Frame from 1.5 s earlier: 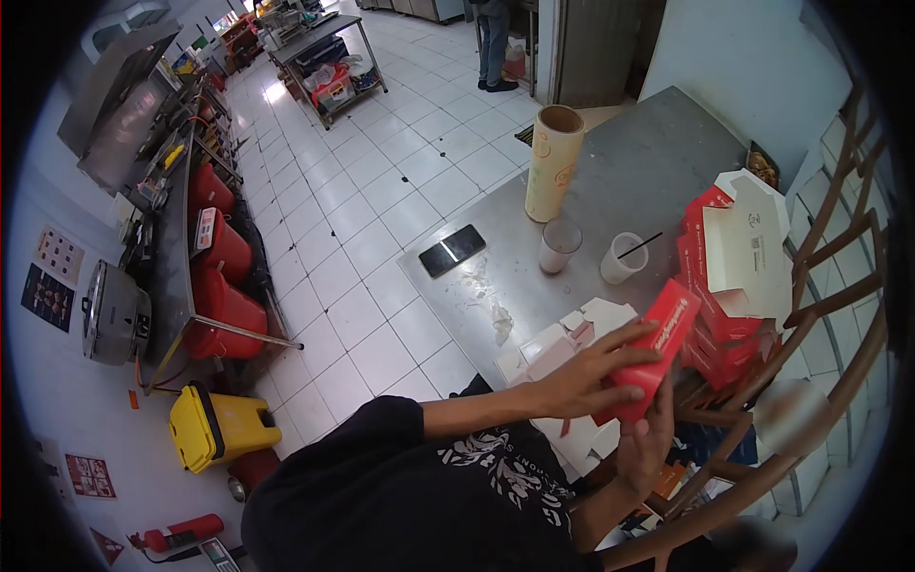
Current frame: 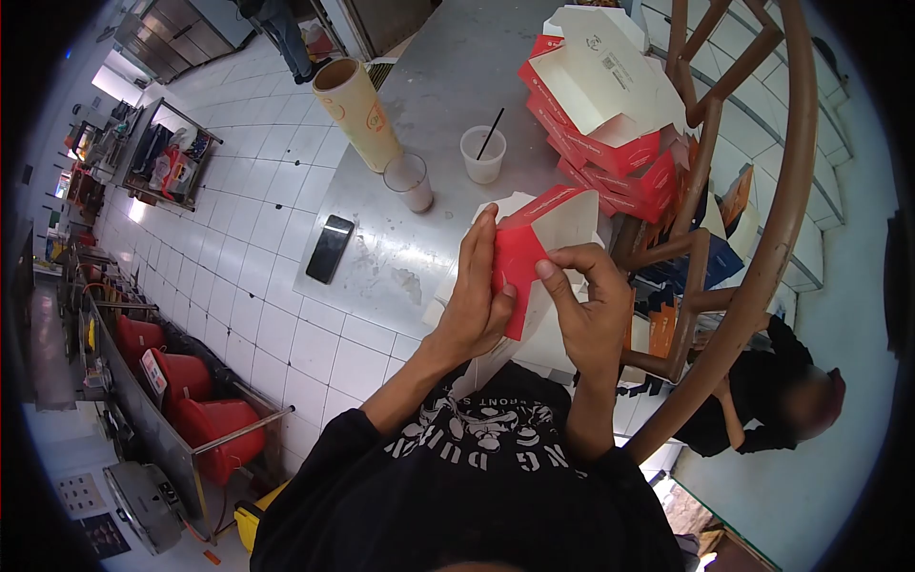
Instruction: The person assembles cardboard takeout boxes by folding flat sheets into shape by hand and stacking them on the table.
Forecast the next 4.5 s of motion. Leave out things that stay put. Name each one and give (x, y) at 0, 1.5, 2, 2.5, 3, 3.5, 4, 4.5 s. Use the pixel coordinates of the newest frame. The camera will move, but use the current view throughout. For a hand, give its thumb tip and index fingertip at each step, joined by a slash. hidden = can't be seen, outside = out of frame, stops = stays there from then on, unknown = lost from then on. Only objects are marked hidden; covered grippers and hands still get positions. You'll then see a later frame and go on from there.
red and white cardboard takeout box: (532, 257) (504, 206) (484, 235) (498, 197) (478, 196) (538, 183) (573, 192) (557, 189)
left hand: (508, 286)/(489, 212) (381, 234)/(373, 182) (425, 261)/(379, 180) (401, 225)/(350, 175) (375, 203)/(385, 177) (417, 216)/(428, 179) (483, 267)/(448, 198) (510, 274)/(447, 195)
right hand: (544, 266)/(552, 261) (622, 257)/(647, 231) (487, 246)/(498, 193) (599, 256)/(601, 230) (524, 319)/(502, 308) (516, 277)/(528, 252) (560, 267)/(579, 251) (538, 275)/(549, 243)

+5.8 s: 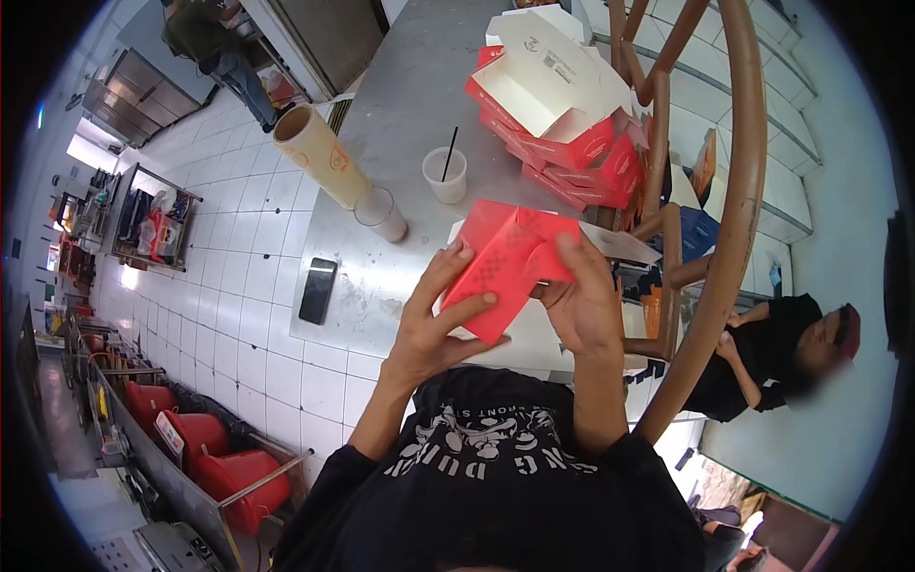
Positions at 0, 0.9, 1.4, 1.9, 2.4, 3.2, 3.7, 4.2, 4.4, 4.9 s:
red and white cardboard takeout box: (515, 265) (527, 258) (540, 274) (494, 260) (505, 190) (546, 92) (573, 86) stops
red and white cardboard takeout box: (526, 332) (526, 332) (526, 332) (526, 332) (526, 332) (526, 332) (526, 332) (486, 284) (486, 283) (500, 281)
left hand: (502, 343)/(488, 293) (488, 302)/(474, 228) (468, 286)/(457, 222) (431, 269)/(411, 231) (356, 260)/(409, 228) (370, 249)/(399, 235) (476, 327)/(450, 303) (479, 323)/(464, 296) (473, 310)/(465, 286) (504, 318)/(491, 290)
right hand: (576, 236)/(536, 218) (515, 264)/(511, 242) (491, 294)/(507, 265) (562, 265)/(587, 240) (539, 259)/(545, 228) (595, 145)/(614, 132) (562, 263)/(583, 249) (553, 315)/(572, 291) (560, 312)/(579, 288) (563, 311)/(586, 291)

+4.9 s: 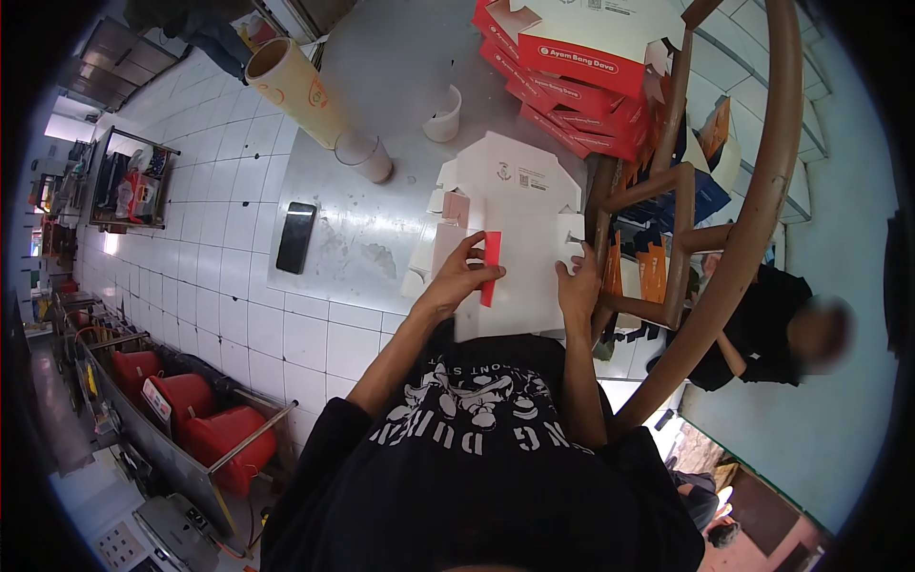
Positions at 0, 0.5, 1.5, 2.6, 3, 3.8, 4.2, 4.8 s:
red and white cardboard takeout box: (512, 233) (526, 160) (406, 155) (354, 148) (374, 132) (354, 137) (341, 131) (354, 120)
left hand: (500, 269)/(486, 238) (440, 258)/(418, 211) (337, 204)/(364, 179) (325, 211)/(364, 180) (434, 225)/(390, 189) (392, 211)/(345, 187) (426, 224)/(368, 192) (426, 205)/(361, 170)
right hand: (561, 264)/(586, 244) (578, 231)/(555, 227) (527, 237)/(544, 215) (466, 245)/(483, 191) (457, 264)/(469, 190) (467, 251)/(476, 215) (469, 236)/(481, 204) (492, 254)/(479, 197)

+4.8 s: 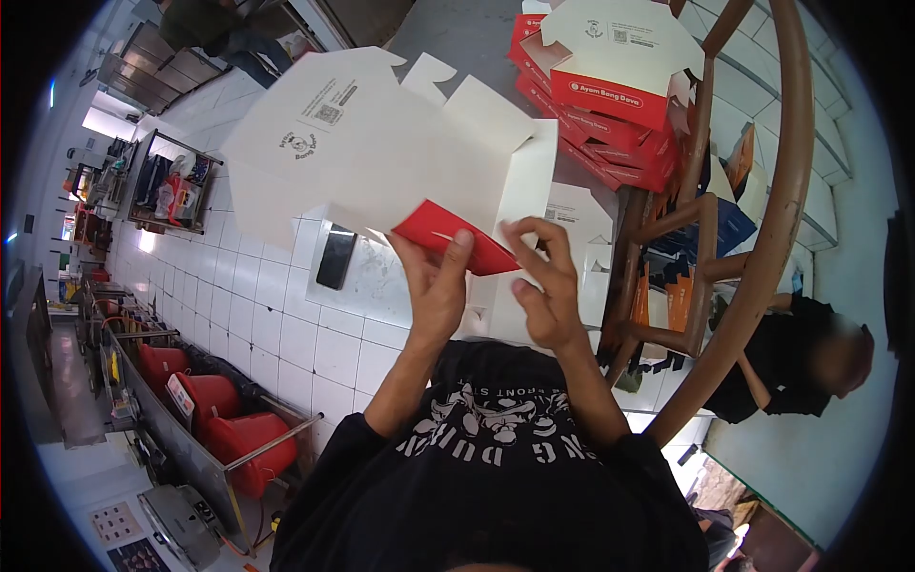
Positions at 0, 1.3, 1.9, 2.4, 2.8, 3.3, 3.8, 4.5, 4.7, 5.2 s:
red and white cardboard takeout box: (407, 160) (528, 237) (530, 259) (502, 207) (462, 195) (490, 181) (504, 176) (488, 172) (510, 154) (569, 155)
left hand: (462, 230)/(405, 195) (511, 264)/(508, 234) (512, 269)/(494, 204) (484, 262)/(460, 199) (396, 238)/(364, 183) (380, 228)/(337, 182) (397, 232)/(344, 174) (379, 210)/(377, 182) (373, 212)/(377, 175) (465, 247)/(432, 195)
right hand: (521, 278)/(510, 224) (534, 272)/(539, 243) (549, 250)/(553, 237) (518, 267)/(520, 251) (535, 268)/(561, 222) (630, 233)/(651, 198) (592, 256)/(597, 227) (506, 281)/(491, 258) (517, 267)/(519, 236) (559, 245)/(582, 219)

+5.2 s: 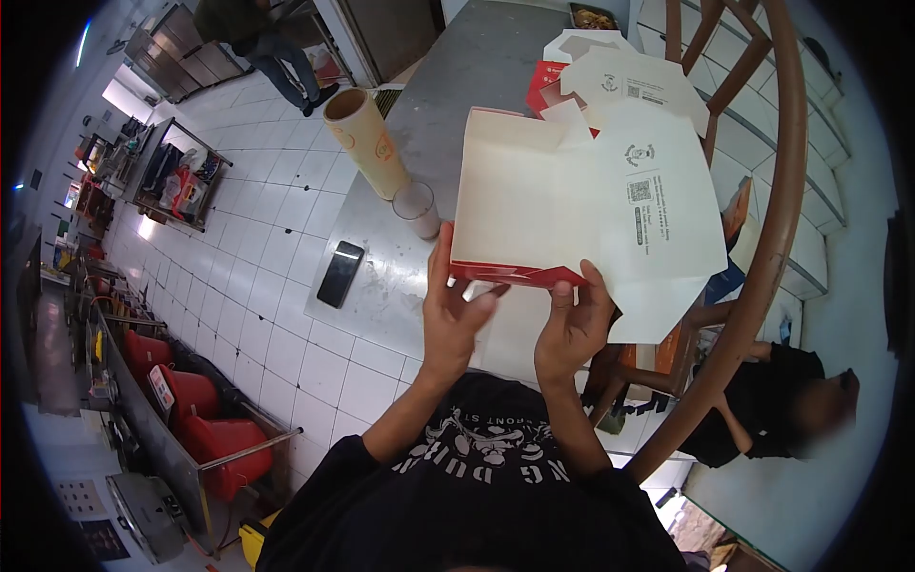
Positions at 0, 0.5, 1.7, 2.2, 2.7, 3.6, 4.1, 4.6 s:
red and white cardboard takeout box: (579, 207) (559, 199) (504, 198) (582, 276) (576, 277) (580, 294) (536, 278) (525, 290)
left hand: (480, 281)/(453, 230) (507, 287)/(444, 233) (449, 267)/(367, 236) (529, 301)/(528, 263) (531, 303)/(525, 245) (515, 300)/(516, 239) (480, 281)/(463, 232) (467, 259)/(451, 215)
right hand: (563, 287)/(585, 265) (538, 283)/(547, 259) (547, 294)/(537, 258) (554, 295)/(546, 274) (554, 287)/(550, 268) (551, 306)/(560, 272) (617, 277)/(640, 258) (598, 305)/(622, 250)

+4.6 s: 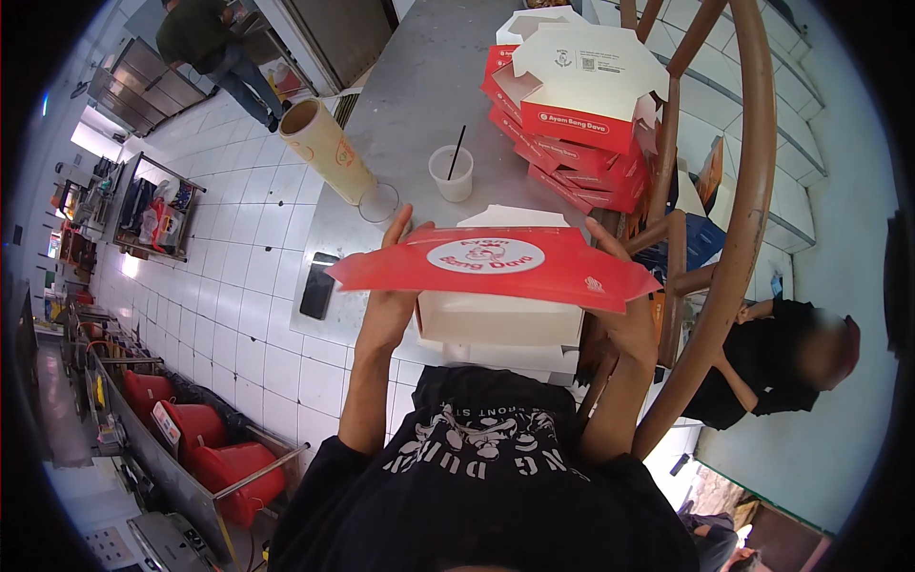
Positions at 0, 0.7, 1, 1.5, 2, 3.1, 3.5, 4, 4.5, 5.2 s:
red and white cardboard takeout box: (497, 279) (407, 238) (534, 90) (573, 73) stops
red and white cardboard takeout box: (515, 350) (515, 350) (515, 350) (515, 350) (515, 350) (508, 251) (508, 258) (433, 211) (439, 216) (399, 221)
left hand: (428, 257)/(410, 214) (353, 256)/(356, 233) (356, 256)/(392, 235) (459, 301)/(445, 286) (482, 331)/(456, 298) (451, 300)/(449, 283) (427, 277)/(446, 273) (399, 274)/(393, 249) (410, 278)/(408, 261) (365, 293)/(380, 269)
right hand: (569, 286)/(589, 226) (460, 313)/(493, 246) (581, 148)/(601, 123) (637, 162)/(645, 153) (558, 322)/(583, 303) (559, 306)/(581, 289) (579, 286)/(587, 272) (527, 299)/(540, 271) (522, 284)/(542, 248) (588, 221)/(590, 210)

